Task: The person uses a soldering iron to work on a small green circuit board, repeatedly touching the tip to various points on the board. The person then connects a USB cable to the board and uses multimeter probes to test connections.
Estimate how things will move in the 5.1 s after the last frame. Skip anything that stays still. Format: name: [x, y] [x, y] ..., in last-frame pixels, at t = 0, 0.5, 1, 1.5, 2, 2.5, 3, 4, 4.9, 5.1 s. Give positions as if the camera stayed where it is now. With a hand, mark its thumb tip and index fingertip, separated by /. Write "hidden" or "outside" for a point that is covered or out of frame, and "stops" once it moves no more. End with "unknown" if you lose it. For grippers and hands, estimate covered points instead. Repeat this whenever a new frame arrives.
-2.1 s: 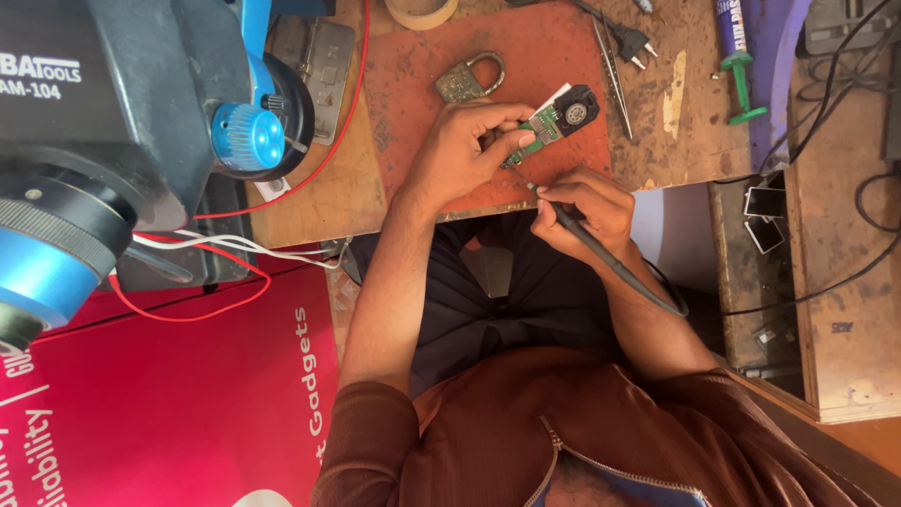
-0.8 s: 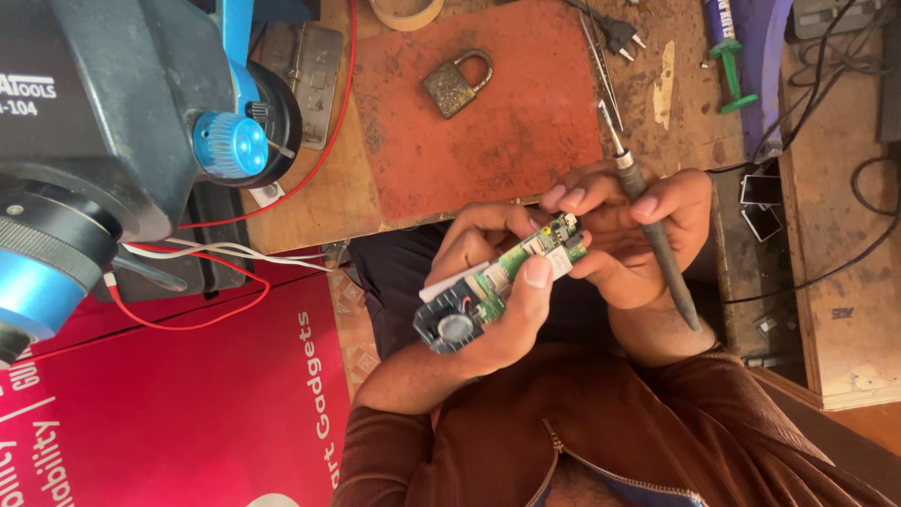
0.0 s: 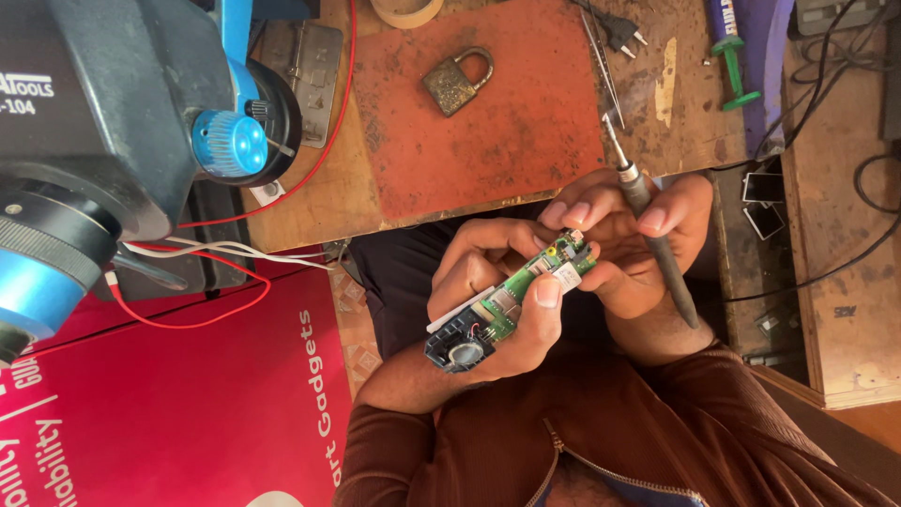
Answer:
green circuit board with speaker: [512, 297] [522, 257] [599, 257] [613, 286] [615, 285] [512, 155] [506, 142] stops
soldering iron: [650, 225] [654, 200] [692, 194] [722, 214] [719, 211] [642, 183] [598, 201] [596, 198] stops
left hand: [551, 283]/[518, 285] [566, 239]/[520, 251] [563, 269]/[554, 211] [577, 290]/[574, 253] [582, 294]/[576, 246] [513, 164]/[510, 132] [507, 148]/[505, 116] stops
right hand: [591, 279]/[644, 211] [587, 229]/[646, 168] [613, 190]/[681, 150] [632, 217]/[718, 181] [632, 212]/[715, 174] [618, 162]/[627, 129] [561, 165]/[568, 146] stops

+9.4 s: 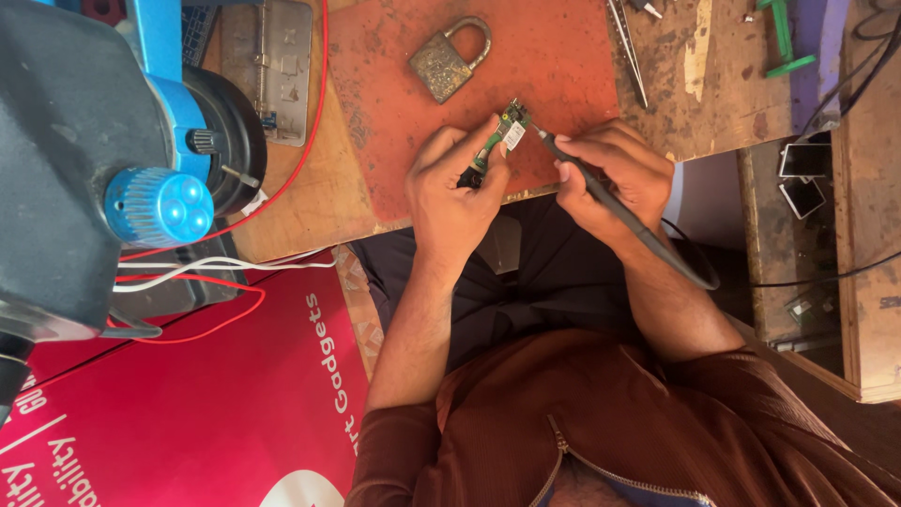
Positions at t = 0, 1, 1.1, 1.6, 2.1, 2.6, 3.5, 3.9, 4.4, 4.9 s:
green circuit board with speaker: [496, 144] [605, 256] [606, 256] [603, 244] [498, 141] stops
soldering iron: [611, 203] [640, 165] [640, 166] [640, 165] [624, 210] [611, 208] [608, 209] stops
left hand: [498, 149]/[493, 116] [596, 256]/[564, 259] [597, 256]/[565, 259] [590, 241]/[566, 244] [500, 139]/[492, 127] stops
right hand: [562, 163]/[568, 139] [629, 136]/[606, 122] [629, 136]/[606, 122] [631, 135]/[618, 113] [577, 167]/[586, 154] [564, 164]/[576, 152] [562, 163]/[571, 150] stops

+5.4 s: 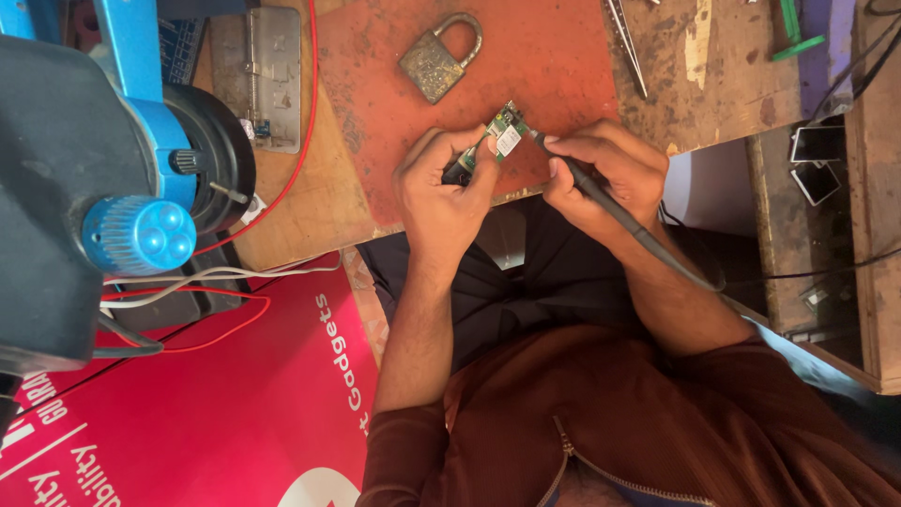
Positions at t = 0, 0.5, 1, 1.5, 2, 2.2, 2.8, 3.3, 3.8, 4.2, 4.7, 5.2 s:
green circuit board with speaker: [489, 142] [486, 144] [487, 144] [538, 190] [605, 278] [607, 292] [608, 293] [496, 139] stops
soldering iron: [610, 204] [609, 203] [611, 207] [664, 177] [739, 189] [744, 200] [745, 215] [631, 209] [609, 192] [610, 191] [616, 187] [619, 182]
left hand: [489, 141]/[479, 132] [487, 143]/[478, 132] [488, 142]/[478, 133] [524, 185]/[520, 170] [590, 272]/[566, 259] [596, 287]/[567, 277] [594, 293]/[568, 278] [498, 141]/[491, 133] stops
right hand: [551, 159]/[555, 140] [554, 160]/[560, 142] [555, 165]/[557, 144] [610, 162]/[632, 124] [655, 217]/[732, 164] [659, 232]/[743, 176] [655, 240]/[739, 190] [583, 158]/[594, 136] [554, 153]/[561, 133] [554, 152]/[559, 131] stops

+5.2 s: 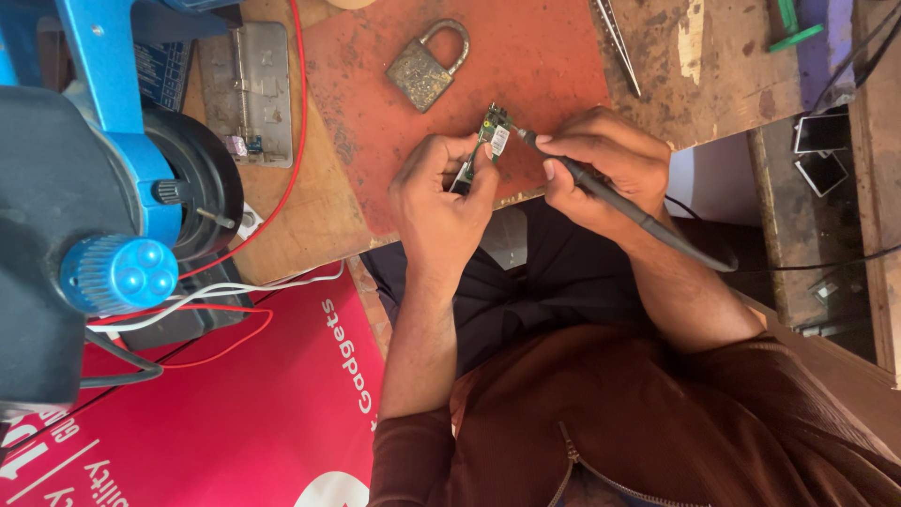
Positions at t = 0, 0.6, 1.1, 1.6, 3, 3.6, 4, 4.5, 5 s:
green circuit board with speaker: [483, 148] [482, 147] [483, 148] [484, 148] [485, 149] [486, 150] [485, 150] [571, 243] [609, 276]
soldering iron: [608, 194] [606, 192] [609, 194] [610, 194] [611, 193] [614, 195] [625, 197] [640, 158] [642, 162]
left hand: [484, 150]/[475, 147] [485, 149]/[475, 148] [485, 151]/[473, 150] [487, 153]/[476, 150] [488, 153]/[478, 148] [487, 153]/[479, 148] [487, 153]/[479, 151] [550, 240]/[531, 228] [586, 276]/[564, 265]
right hand: [542, 159]/[545, 140] [541, 162]/[542, 140] [541, 163]/[542, 141] [546, 162]/[546, 143] [547, 162]/[547, 143] [548, 162]/[548, 143] [559, 163]/[559, 141] [624, 129]/[596, 103] [619, 127]/[594, 103]

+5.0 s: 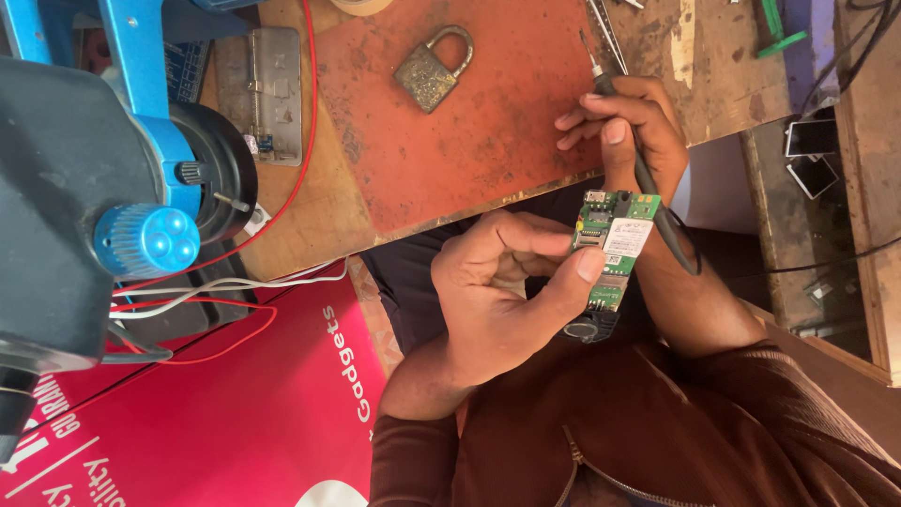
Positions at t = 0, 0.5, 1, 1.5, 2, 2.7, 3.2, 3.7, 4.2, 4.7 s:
green circuit board with speaker: [607, 262] [519, 153] [507, 155] [499, 169] [463, 142] [463, 123] [469, 124] stops
soldering iron: [638, 158] [648, 150] [618, 162] [600, 173] [615, 185] [571, 217] [574, 217] [584, 209] [583, 210] [578, 213]
left hand: [585, 263]/[563, 252] [508, 167]/[492, 168] [503, 171]/[455, 117] [475, 169]/[470, 137] [456, 149]/[440, 112] [457, 125]/[452, 96] [461, 131]/[453, 100] stops
right hand: [615, 124]/[591, 103] [611, 151]/[606, 95] [555, 153]/[582, 95] [546, 161]/[571, 109] [578, 146]/[571, 121] [510, 206]/[508, 190] stops

